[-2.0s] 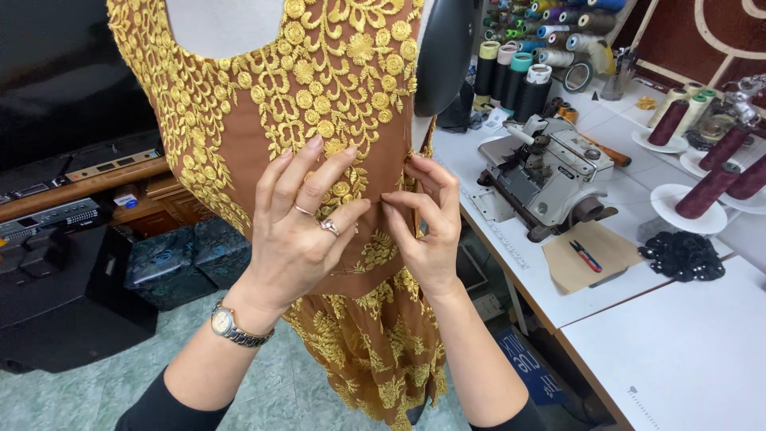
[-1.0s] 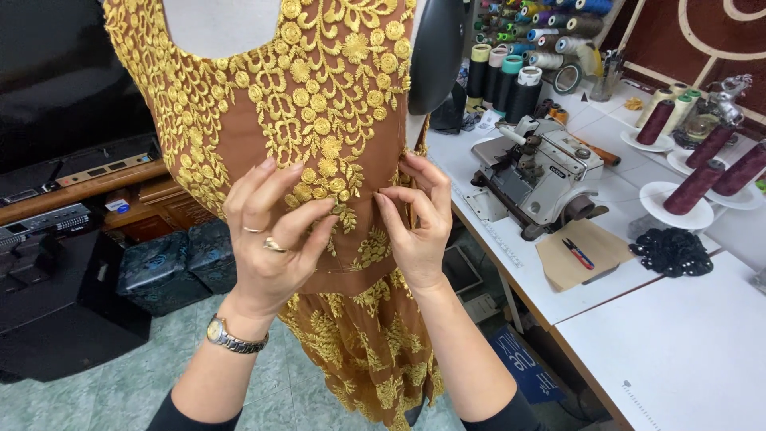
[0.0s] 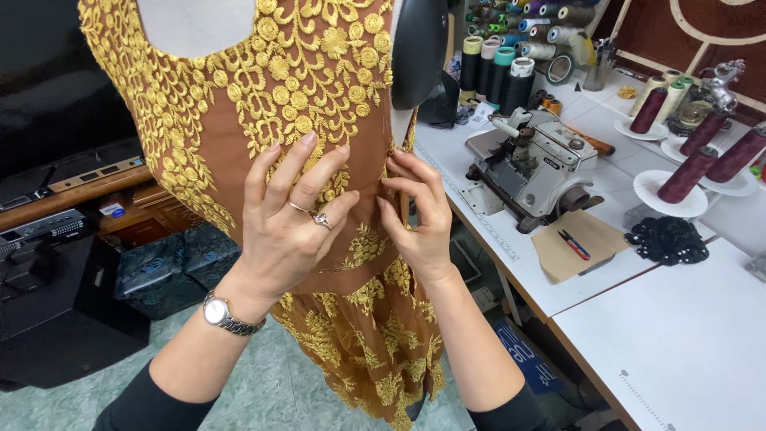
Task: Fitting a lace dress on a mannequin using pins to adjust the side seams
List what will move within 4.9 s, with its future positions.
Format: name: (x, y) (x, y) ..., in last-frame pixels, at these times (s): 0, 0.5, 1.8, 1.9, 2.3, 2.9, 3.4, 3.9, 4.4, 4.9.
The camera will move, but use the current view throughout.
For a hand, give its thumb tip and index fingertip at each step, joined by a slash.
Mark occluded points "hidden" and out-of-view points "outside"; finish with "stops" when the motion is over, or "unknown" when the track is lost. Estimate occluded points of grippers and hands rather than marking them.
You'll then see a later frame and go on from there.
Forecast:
left hand: (355, 190)/(354, 193) (353, 191)/(357, 188) (336, 219)/(353, 197) (336, 219)/(353, 197) (337, 217)/(355, 197) (317, 250)/(335, 235) (337, 258)/(356, 239) (334, 195)/(345, 188) (343, 192)/(353, 181) (345, 196)/(354, 193)
right hand: (383, 195)/(385, 182) (378, 193)/(379, 185) (375, 201)/(371, 194) (375, 203)/(371, 193) (377, 213)/(372, 192) (368, 225)/(370, 193) (363, 229)/(369, 191) (364, 227)/(371, 193) (370, 226)/(383, 192) (368, 226)/(381, 191)

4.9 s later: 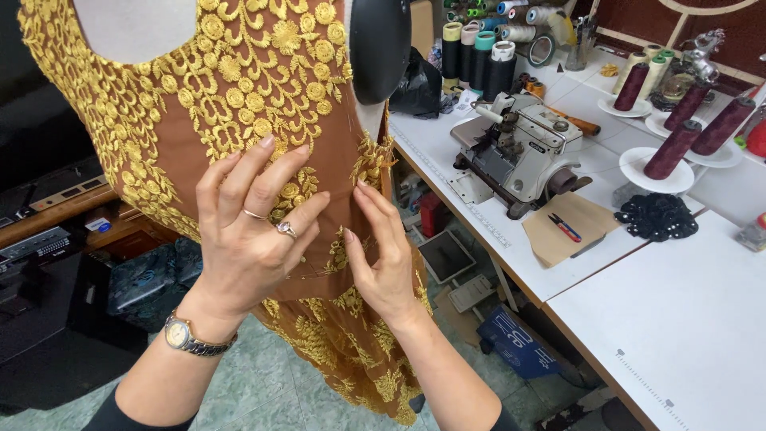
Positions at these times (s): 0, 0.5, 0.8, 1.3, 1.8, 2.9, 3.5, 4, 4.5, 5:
left hand: (316, 200)/(325, 197) (320, 194)/(317, 196) (317, 188)/(311, 171) (312, 191)/(301, 150) (312, 192)/(301, 151) (313, 193)/(302, 155) (313, 194)/(302, 155) (312, 194)/(302, 155) (321, 197)/(335, 180) (330, 203)/(329, 189)
right hand: (346, 229)/(356, 192) (342, 234)/(345, 198) (347, 233)/(352, 198) (366, 223)/(363, 203) (387, 213)/(383, 204) (376, 156)/(391, 144) (363, 197)/(367, 193) (363, 193)/(366, 184) (343, 220)/(362, 187) (349, 207)/(362, 185)

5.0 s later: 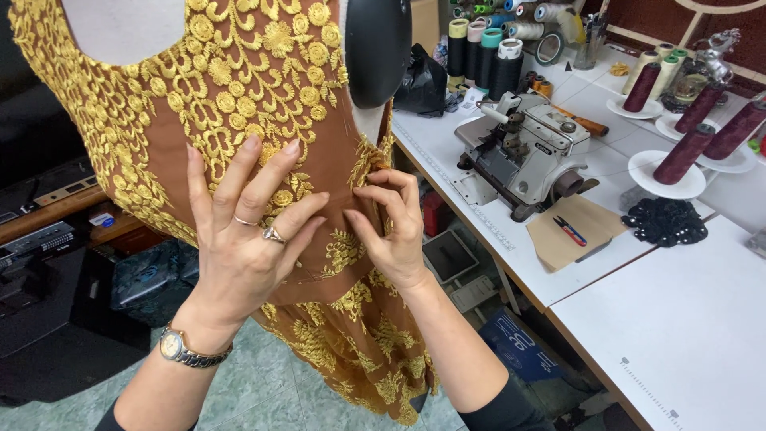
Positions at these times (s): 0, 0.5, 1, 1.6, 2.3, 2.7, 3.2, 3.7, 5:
brown dress with gold lace: (272, 172) (270, 170) (272, 168) (273, 176) (274, 174) (275, 175) (273, 191) (274, 187) (298, 191)
left hand: (325, 209)/(324, 194) (338, 212)/(331, 199) (323, 205)/(332, 198) (359, 291)/(374, 247) (364, 276)/(373, 228) (353, 278)/(373, 244) (344, 281)/(348, 263) (309, 271)/(328, 257) (338, 251)/(344, 239)
right hand: (347, 212)/(360, 189) (349, 204)/(359, 189) (368, 205)/(363, 187) (387, 195)/(372, 179) (390, 191)/(374, 176) (388, 193)/(385, 179) (389, 197)/(398, 176) (394, 194)/(385, 192) (383, 197)/(390, 193)

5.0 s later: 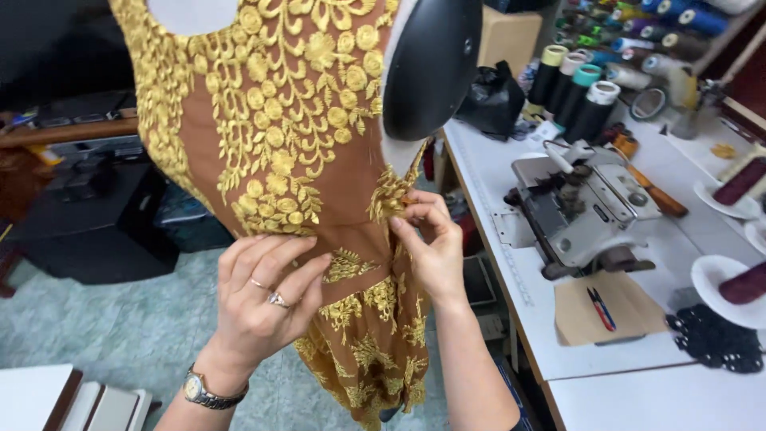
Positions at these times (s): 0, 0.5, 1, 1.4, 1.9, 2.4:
brown dress with gold lace: (305, 192) (310, 200) (307, 208) (310, 212) (308, 216) (305, 219)
left hand: (319, 267)/(327, 258) (332, 285)/(335, 268) (407, 321)/(407, 287) (427, 315)/(415, 263) (418, 289)/(399, 231) (420, 307)/(411, 258)
right hand: (394, 219)/(401, 218) (399, 215)/(410, 215) (395, 213)/(413, 212) (396, 209)/(421, 211) (403, 212)/(417, 217) (405, 227)/(398, 214)

